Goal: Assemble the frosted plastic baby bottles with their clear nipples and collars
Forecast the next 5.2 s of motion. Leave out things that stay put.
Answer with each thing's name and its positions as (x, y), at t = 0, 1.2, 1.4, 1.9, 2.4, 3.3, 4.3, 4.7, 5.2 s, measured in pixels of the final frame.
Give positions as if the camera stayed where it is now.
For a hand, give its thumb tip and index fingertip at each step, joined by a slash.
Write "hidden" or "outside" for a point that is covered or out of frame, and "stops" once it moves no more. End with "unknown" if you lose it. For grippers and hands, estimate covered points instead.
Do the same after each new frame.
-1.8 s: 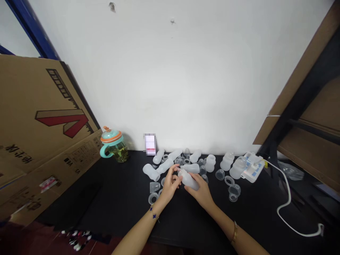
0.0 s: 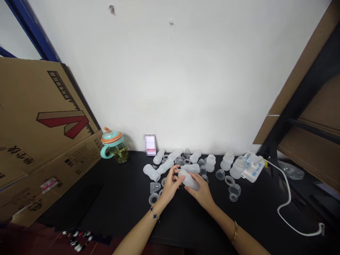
left hand: (184, 175)/(180, 167) (183, 175)/(179, 166) (182, 175)/(179, 166) (182, 175)/(178, 166) (182, 175)/(179, 166) (183, 175)/(179, 166) (184, 176)/(182, 174) stops

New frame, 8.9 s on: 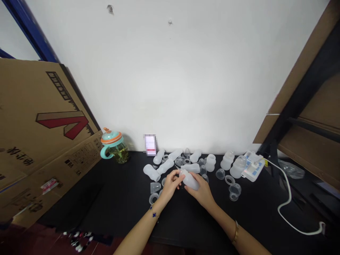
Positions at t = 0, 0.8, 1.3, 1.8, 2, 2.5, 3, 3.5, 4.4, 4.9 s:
left hand: (184, 175)/(184, 175) (184, 175)/(182, 176) (184, 175)/(182, 176) (184, 176)/(182, 176) (184, 175)/(182, 177) (181, 171)/(185, 169) (184, 174)/(186, 168) (194, 174)/(193, 168) (186, 171)/(193, 172) (185, 171)/(192, 172)
right hand: (187, 186)/(187, 174) (185, 189)/(186, 174) (184, 189)/(185, 175) (184, 189)/(184, 177) (185, 190)/(183, 178) (190, 177)/(185, 173) (194, 173)/(188, 168) (194, 176)/(193, 165) (190, 178)/(190, 168) (189, 179)/(190, 169)

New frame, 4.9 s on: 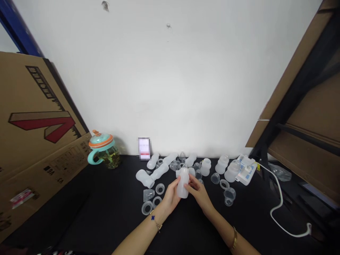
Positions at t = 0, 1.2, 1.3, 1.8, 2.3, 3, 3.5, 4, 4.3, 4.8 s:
frosted baby bottle with nipple: (183, 183) (180, 180) (180, 181) (180, 181) (180, 181) (180, 181) (180, 181) (181, 184) (184, 186) (187, 189)
clear plastic bottle cap: hidden (197, 180) (197, 178) (197, 177) (198, 180) (199, 182) (200, 179) (195, 172) (201, 169) (203, 169)
left hand: (181, 176)/(187, 177) (178, 173)/(184, 175) (178, 173)/(184, 174) (178, 173)/(184, 175) (178, 173)/(185, 176) (177, 174)/(184, 176) (178, 174)/(184, 176) (184, 180)/(185, 176) (187, 182)/(188, 178) (192, 187)/(192, 183)
right hand: (185, 185)/(185, 174) (197, 183)/(197, 175) (196, 180)/(197, 173) (199, 173)/(196, 174) (200, 171)/(194, 174) (199, 171)/(195, 178) (200, 171)/(197, 180) (199, 170)/(197, 172) (205, 169)/(204, 168) (208, 168)/(207, 166)

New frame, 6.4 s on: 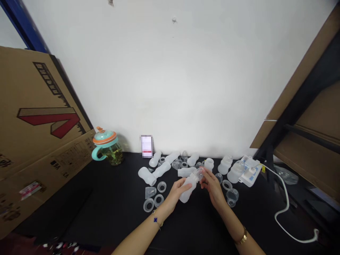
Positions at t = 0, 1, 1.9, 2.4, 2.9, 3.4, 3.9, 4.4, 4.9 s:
right hand: (202, 171)/(200, 167) (204, 170)/(199, 167) (202, 171)/(198, 169) (202, 171)/(198, 169) (202, 171)/(197, 169) (199, 173)/(197, 165) (193, 180)/(196, 164) (192, 181)/(193, 166) (191, 182)/(193, 168)

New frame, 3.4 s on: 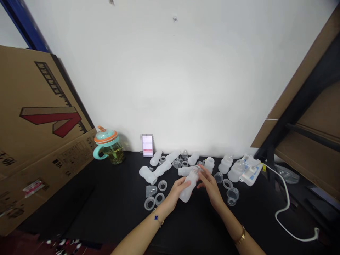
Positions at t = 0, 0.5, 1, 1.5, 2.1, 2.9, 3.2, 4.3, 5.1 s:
frosted baby bottle with nipple: (188, 187) (188, 188) (187, 190) (187, 191) (187, 192) (186, 192) (184, 192) (185, 195) (185, 190)
left hand: (191, 181)/(194, 180) (190, 179)/(194, 180) (190, 179)/(195, 182) (189, 178)/(195, 183) (189, 179)/(195, 184) (189, 179)/(195, 183) (185, 176)/(193, 184) (186, 178)/(195, 190) (190, 179)/(192, 182)
right hand: (199, 172)/(198, 164) (194, 178)/(196, 163) (193, 179)/(194, 165) (192, 181)/(194, 167) (192, 182)/(194, 168) (191, 181)/(194, 167) (193, 181)/(194, 166) stops

